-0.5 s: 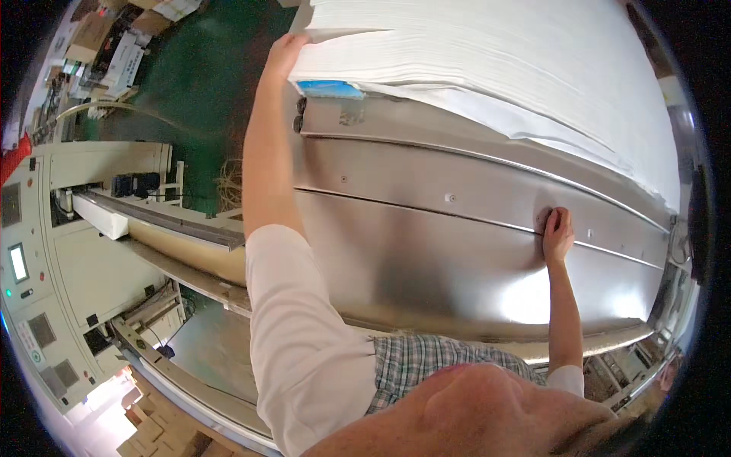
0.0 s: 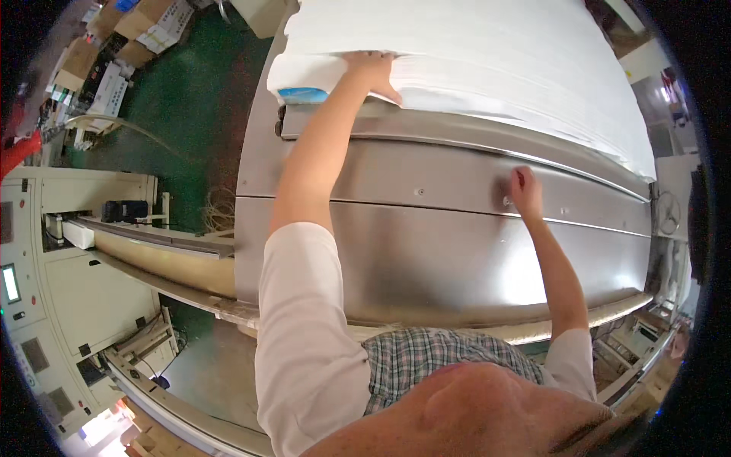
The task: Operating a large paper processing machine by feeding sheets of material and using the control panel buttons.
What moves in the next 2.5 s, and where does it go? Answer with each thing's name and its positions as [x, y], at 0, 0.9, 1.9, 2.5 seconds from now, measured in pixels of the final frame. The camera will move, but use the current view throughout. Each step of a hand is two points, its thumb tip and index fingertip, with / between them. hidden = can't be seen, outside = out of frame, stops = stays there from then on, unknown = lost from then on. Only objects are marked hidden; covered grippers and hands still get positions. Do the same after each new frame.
stack of white paper sheets: [468, 74] [530, 103] [554, 110] [554, 121]
left hand: [406, 105]/[398, 57] [347, 119]/[340, 74] [305, 116]/[308, 76] [326, 122]/[329, 86]
right hand: [517, 173]/[519, 171] [593, 149]/[589, 118] [630, 171]/[631, 149] [631, 181]/[633, 154]

